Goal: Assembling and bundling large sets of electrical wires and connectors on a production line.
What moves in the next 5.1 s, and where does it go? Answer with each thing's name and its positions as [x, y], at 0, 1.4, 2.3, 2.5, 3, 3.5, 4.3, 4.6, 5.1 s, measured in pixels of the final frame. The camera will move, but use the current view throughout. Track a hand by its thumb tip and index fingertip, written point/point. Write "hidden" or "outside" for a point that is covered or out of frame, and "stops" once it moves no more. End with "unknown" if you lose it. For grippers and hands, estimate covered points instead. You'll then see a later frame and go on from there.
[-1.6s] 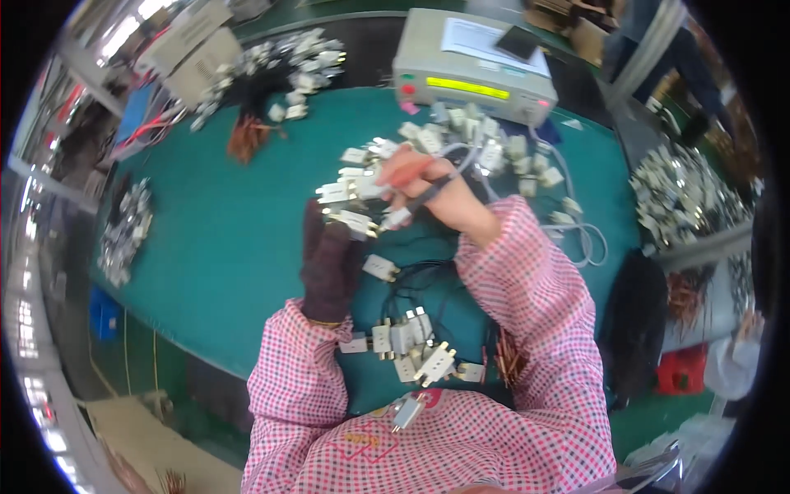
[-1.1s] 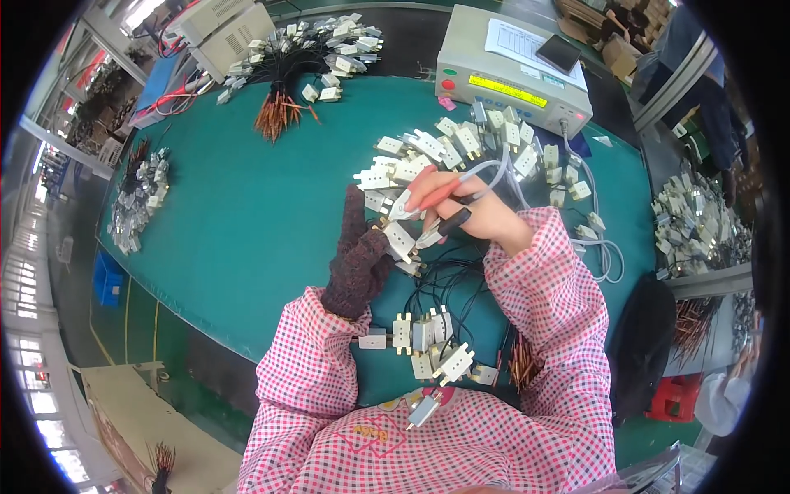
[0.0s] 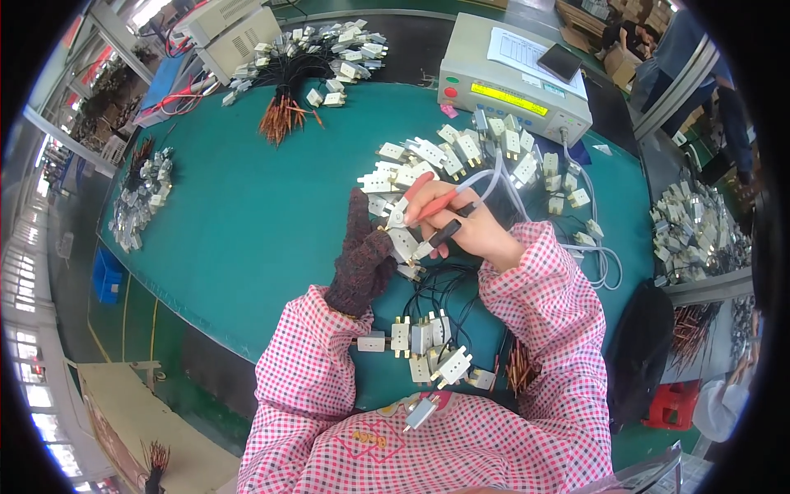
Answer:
red and black test clips: [432, 215] [451, 209] [442, 219] [472, 211] [484, 156] [444, 212] stops
white wired connector: [402, 243] [393, 290] stops
white wired connector: [381, 205] [415, 244] [420, 251] [437, 337] [434, 315] stops
white wired connector: hidden [376, 185] [376, 185] [376, 185] [373, 184] [393, 223] [398, 226] [396, 227] [402, 231]
left hand: [381, 234]/[377, 195] [404, 249]/[411, 221] [415, 261]/[420, 228] [398, 304]/[427, 313] [380, 201]/[366, 175] [381, 229]/[395, 205] [375, 226]/[400, 212] [375, 227]/[394, 207] [384, 232]/[390, 209]
right hand: [426, 213]/[413, 218] [449, 205]/[434, 209] [446, 228]/[429, 230] [473, 208]/[472, 213] [485, 143]/[468, 130] [444, 209]/[425, 205] [438, 207]/[422, 195] [438, 215]/[417, 202] [439, 217]/[423, 211]

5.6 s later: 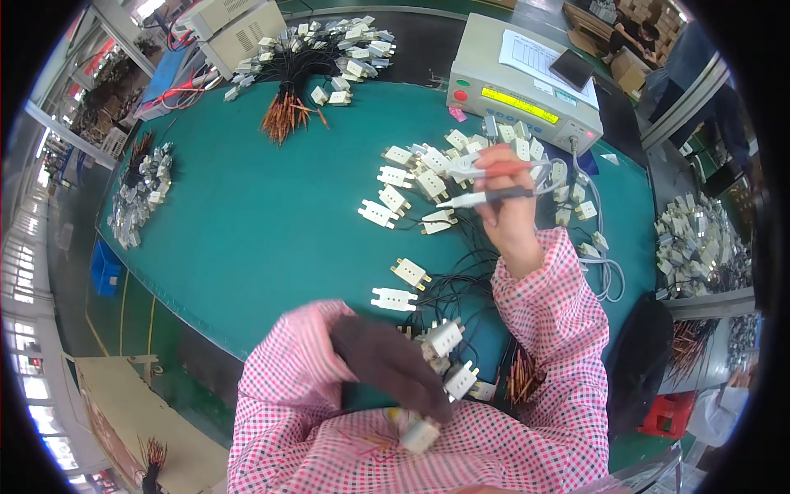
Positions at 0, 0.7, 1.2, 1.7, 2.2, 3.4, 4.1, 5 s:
red and black test clips: [489, 183] [482, 181] [437, 227] [434, 228] [475, 192] [466, 183] [460, 201] [450, 216]
white wired connector: [420, 435] [383, 403] stops
white wired connector: [378, 214] [381, 229] [402, 248] [404, 251] [388, 301] [409, 290] stops
white wired connector: [437, 221] [437, 221] [437, 221] [437, 221] [437, 221] [420, 229] [418, 230] [427, 232]
left hand: [402, 393]/[437, 397] [386, 244]/[379, 211] [395, 261]/[404, 223] [401, 261]/[405, 229] [398, 247]/[402, 269] [419, 249]/[423, 207] [411, 241]/[421, 237] [431, 250]/[433, 233]
right hand: [487, 176]/[481, 164] [478, 176]/[469, 167] [441, 226]/[422, 228] [434, 236]/[416, 235] [471, 194]/[459, 184] [460, 175]/[449, 175] [458, 200]/[447, 210] [458, 221]/[436, 224]

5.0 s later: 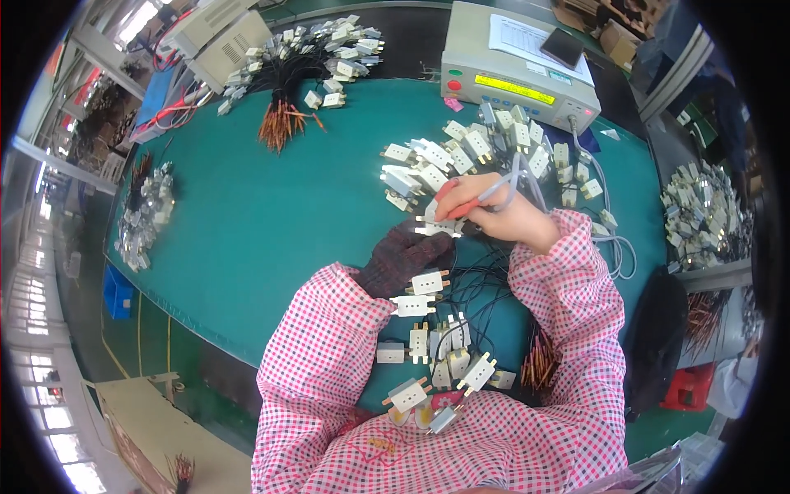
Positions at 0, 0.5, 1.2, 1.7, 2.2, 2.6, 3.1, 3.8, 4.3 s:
red and black test clips: [459, 207] [454, 212] [458, 216] [513, 147] [423, 146] [418, 165] [409, 197] [410, 197] [405, 201]
white wired connector: [438, 225] [441, 222] [437, 228] [401, 275] [508, 378] [490, 357] stops
white wired connector: [397, 198] [397, 198] [397, 198] [397, 198] [397, 198] [394, 219] [392, 230] stops
left hand: [444, 243]/[444, 226] [447, 237]/[446, 216] [446, 245]/[439, 212] [431, 300]/[448, 268] [484, 355]/[481, 328] [389, 231]/[383, 198] [392, 246]/[397, 211] [393, 241]/[398, 208] [390, 239]/[395, 203]
right hand: [468, 211]/[446, 216] [468, 213]/[442, 216] [459, 226]/[451, 233] [520, 128]/[511, 129] [427, 149]/[407, 139] [413, 163]/[399, 165] [413, 201]/[396, 204] [405, 200]/[393, 204] [406, 206]/[392, 211]

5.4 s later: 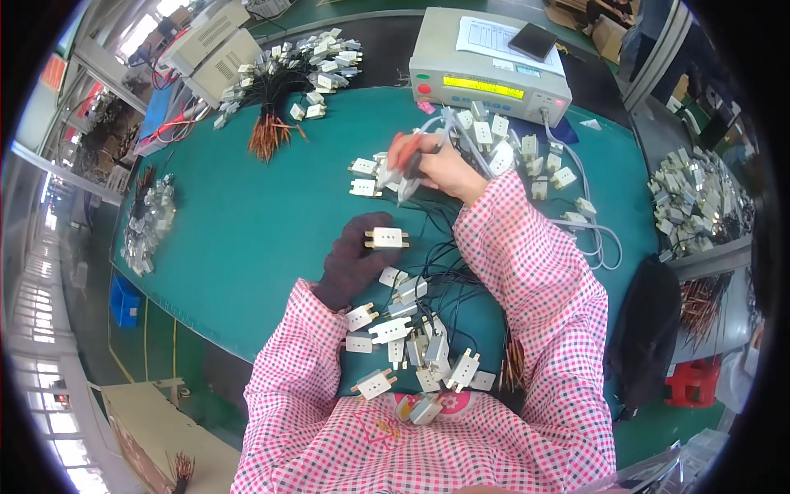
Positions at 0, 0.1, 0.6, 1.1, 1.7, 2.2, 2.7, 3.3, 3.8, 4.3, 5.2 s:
red and black test clips: [405, 161] [406, 175] [401, 189] [394, 192] [395, 193] [416, 153] [382, 183] [385, 189] [383, 188] [435, 146] [414, 156]
white wired connector: [386, 237] [388, 228] [385, 226] [381, 230] [381, 231] [426, 318] stops
white wired connector: [364, 188] [364, 188] [364, 188] [364, 188] [364, 188] [366, 200] [367, 218] [365, 215] [370, 213] [364, 235] [351, 284]
left hand: [392, 251]/[388, 224] [387, 240]/[386, 217] [382, 236]/[385, 210] [380, 248]/[377, 219] [384, 257]/[390, 228] [366, 215]/[355, 188] [366, 233]/[373, 198] [365, 229]/[372, 198] [368, 228]/[375, 197] [370, 294]/[394, 287] [379, 194]/[389, 178]
right hand: [411, 157]/[398, 159] [407, 182]/[399, 188] [398, 198]/[388, 200] [394, 199]/[384, 206] [401, 198]/[397, 202] [418, 150]/[405, 154] [390, 194]/[371, 193] [390, 196]/[370, 195] [386, 191]/[372, 195] [424, 147]/[416, 146] [414, 157]/[401, 156]

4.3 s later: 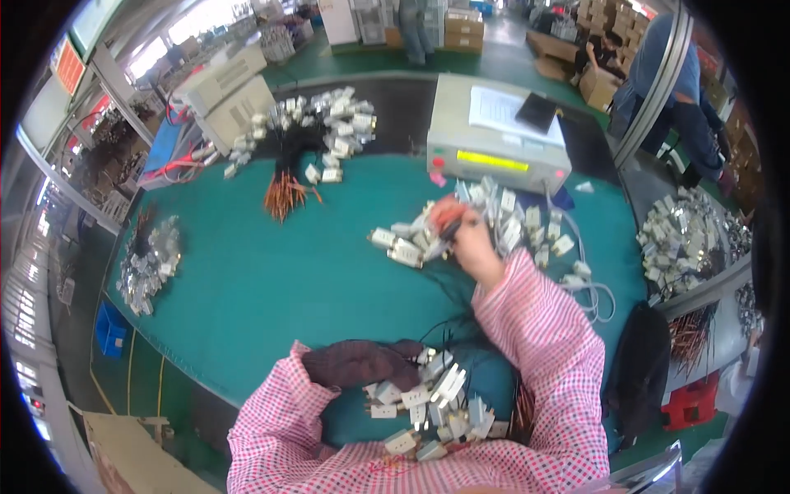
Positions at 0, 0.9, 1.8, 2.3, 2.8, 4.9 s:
red and black test clips: [446, 224] [426, 233] [423, 242] [450, 225] [444, 218] [444, 214]
white wired connector: [378, 305] [369, 351] [369, 351] hidden hidden hidden
white wired connector: [405, 253] [390, 257] [402, 258] [375, 373] [373, 337] hidden
white wired connector: [383, 237] [383, 237] [383, 237] [383, 237] [371, 247] [373, 377]
left hand: [388, 361]/[407, 352] [392, 267]/[400, 250] [390, 260]/[407, 244] [378, 337]/[400, 349] [377, 260]/[369, 238] [343, 340]/[368, 339]
right hand: [435, 224]/[429, 223] [426, 233]/[415, 233] [418, 241]/[411, 243] [450, 218]/[443, 216] [440, 216]/[429, 208] [442, 212]/[432, 209]

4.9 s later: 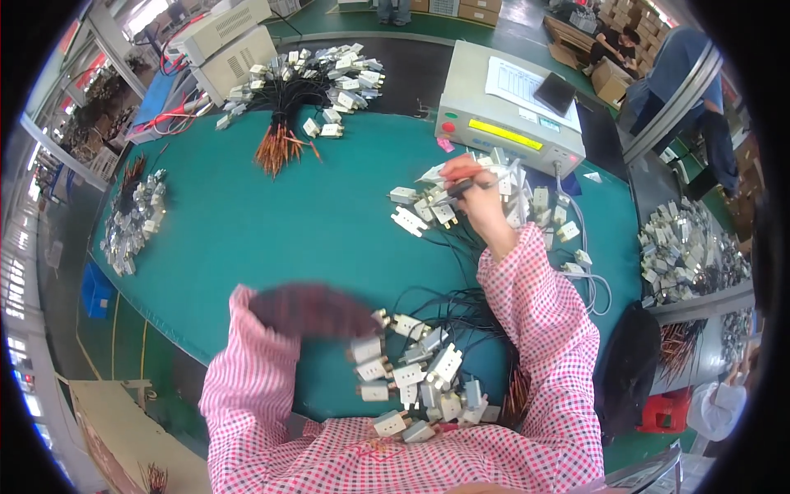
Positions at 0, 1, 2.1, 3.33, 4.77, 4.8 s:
red and black test clips: [457, 182] [421, 223] [453, 187] [431, 204] [455, 185] [454, 185]
white wired connector: [409, 221] [394, 249] [393, 339] stops
white wired connector: [402, 195] [402, 195] [402, 195] [401, 222] [358, 288] [358, 288]
left hand: [339, 310]/[365, 310] [392, 260]/[399, 230] [390, 279]/[412, 263] [402, 219]/[408, 196] [401, 253]/[406, 225] [403, 253]/[411, 226]
right hand: [454, 180]/[445, 175] [419, 223]/[408, 225] [451, 185]/[445, 181] [431, 205]/[424, 208] [455, 188]/[445, 186] [452, 190]/[443, 189]

